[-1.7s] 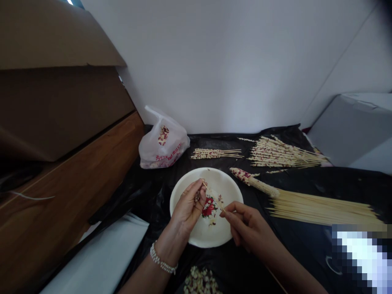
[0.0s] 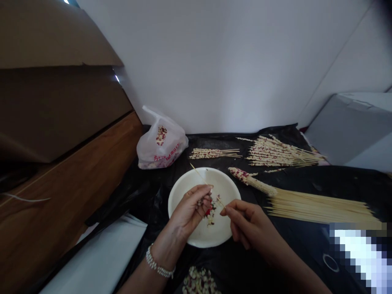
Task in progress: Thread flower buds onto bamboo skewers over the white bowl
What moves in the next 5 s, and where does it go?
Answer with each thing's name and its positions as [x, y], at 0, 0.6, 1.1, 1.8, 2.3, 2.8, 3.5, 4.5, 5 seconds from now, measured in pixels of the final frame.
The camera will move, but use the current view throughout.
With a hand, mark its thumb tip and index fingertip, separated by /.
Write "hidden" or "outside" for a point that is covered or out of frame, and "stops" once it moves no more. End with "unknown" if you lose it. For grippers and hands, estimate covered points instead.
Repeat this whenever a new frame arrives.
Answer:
handful of small flower buds: [200, 204] [211, 213] [197, 200] [194, 197] [187, 193] stops
left hand: [212, 189]/[211, 188] [223, 196]/[223, 198] [203, 194]/[201, 183] [197, 186]/[199, 178] [189, 183]/[189, 173] [184, 179]/[185, 172] stops
right hand: [223, 206]/[221, 217] [225, 203]/[224, 216] [225, 202]/[224, 213] [224, 206]/[221, 218] [223, 209]/[220, 220] [220, 213]/[217, 225] [221, 213]/[219, 226] stops

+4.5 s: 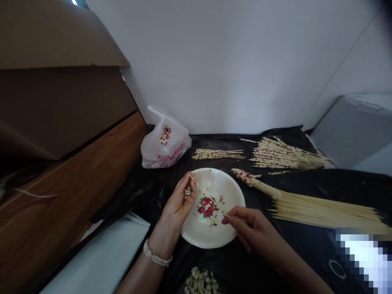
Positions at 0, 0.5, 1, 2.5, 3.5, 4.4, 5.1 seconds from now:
bamboo skewer with threaded buds: [216, 206] [216, 205] [217, 205] [223, 198] [216, 207] stops
handful of small flower buds: [188, 191] [189, 193] hidden [198, 198] [186, 190] stops
right hand: [224, 215]/[222, 228] [224, 216]/[223, 228] [225, 214]/[223, 227] [229, 207]/[225, 216] [225, 214]/[222, 228] stops

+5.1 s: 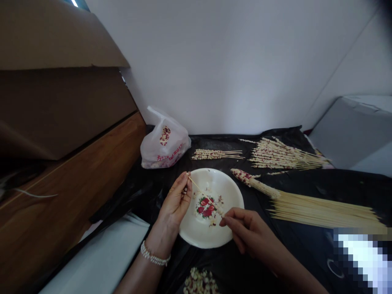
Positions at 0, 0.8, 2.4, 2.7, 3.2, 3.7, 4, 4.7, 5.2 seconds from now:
bamboo skewer with threaded buds: [214, 207] [213, 209] [214, 208] [217, 204] [221, 201] [222, 198] [221, 199] [215, 207] [215, 208]
handful of small flower buds: [184, 191] [185, 192] [189, 194] [201, 202] [211, 212] [201, 201] [196, 196] [183, 190] [183, 190]
left hand: [186, 181]/[184, 174] [187, 181]/[184, 174] [189, 179]/[188, 172] [205, 185]/[206, 182] [222, 197]/[225, 199] [207, 194]/[209, 181] [197, 188]/[201, 180] [183, 180]/[184, 171] [185, 179]/[183, 170]
right hand: [222, 216]/[220, 229] [221, 217]/[218, 230] [221, 217]/[218, 230] [224, 212]/[223, 224] [227, 209]/[226, 221] [227, 208]/[225, 218] [227, 209]/[225, 219] [222, 216]/[220, 229] [222, 216]/[219, 229]

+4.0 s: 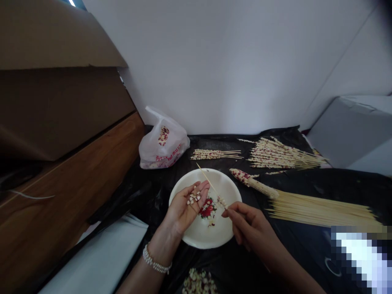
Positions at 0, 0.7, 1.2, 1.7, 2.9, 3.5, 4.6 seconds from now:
bamboo skewer with threaded buds: [219, 199] [213, 207] [213, 208] [213, 208] [213, 208] [213, 208] [216, 203]
handful of small flower buds: [194, 196] [181, 191] [182, 190] [182, 191] [182, 191] [184, 192] [197, 202]
left hand: [196, 188]/[200, 180] [182, 180]/[182, 171] [183, 179]/[182, 170] [184, 179]/[182, 170] [186, 179]/[184, 170] [186, 178]/[186, 171] [206, 187]/[206, 185]
right hand: [225, 209]/[224, 219] [220, 216]/[218, 229] [220, 217]/[217, 229] [220, 216]/[218, 230] [220, 218]/[217, 231] [220, 217]/[218, 231] [222, 213]/[222, 225]

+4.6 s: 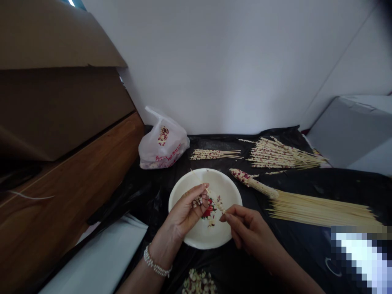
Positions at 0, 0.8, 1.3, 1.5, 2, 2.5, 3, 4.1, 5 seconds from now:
handful of small flower buds: [197, 202] [202, 204] [197, 200] [192, 196] [183, 193] stops
left hand: [205, 187]/[206, 185] [209, 197]/[212, 186] [202, 190]/[202, 180] [196, 187]/[197, 179] [185, 181]/[185, 174] [185, 181]/[184, 172] [185, 182]/[184, 175] [186, 182]/[185, 176] [184, 181]/[185, 178]
right hand: [222, 213]/[222, 225] [225, 207]/[224, 219] [225, 208]/[224, 219] [224, 210]/[223, 222] [219, 216]/[217, 230] stops

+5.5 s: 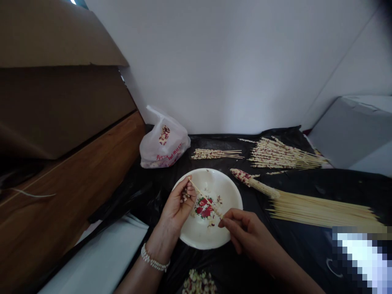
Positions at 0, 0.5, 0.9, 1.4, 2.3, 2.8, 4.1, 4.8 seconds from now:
bamboo skewer with threaded buds: [213, 208] [216, 204] [218, 202] [219, 201] [216, 203] [213, 208] stops
handful of small flower buds: [186, 195] [197, 202] [203, 209] [202, 204] [186, 193] [182, 192] stops
left hand: [188, 181]/[188, 179] [207, 189]/[205, 188] [214, 195]/[216, 194] [209, 198]/[211, 186] [189, 183]/[188, 173] [186, 182]/[184, 172] stops
right hand: [220, 218]/[218, 230] [222, 213]/[221, 225] [223, 211]/[223, 224] [224, 210]/[224, 222] [223, 213]/[221, 225] [220, 217]/[218, 230] stops

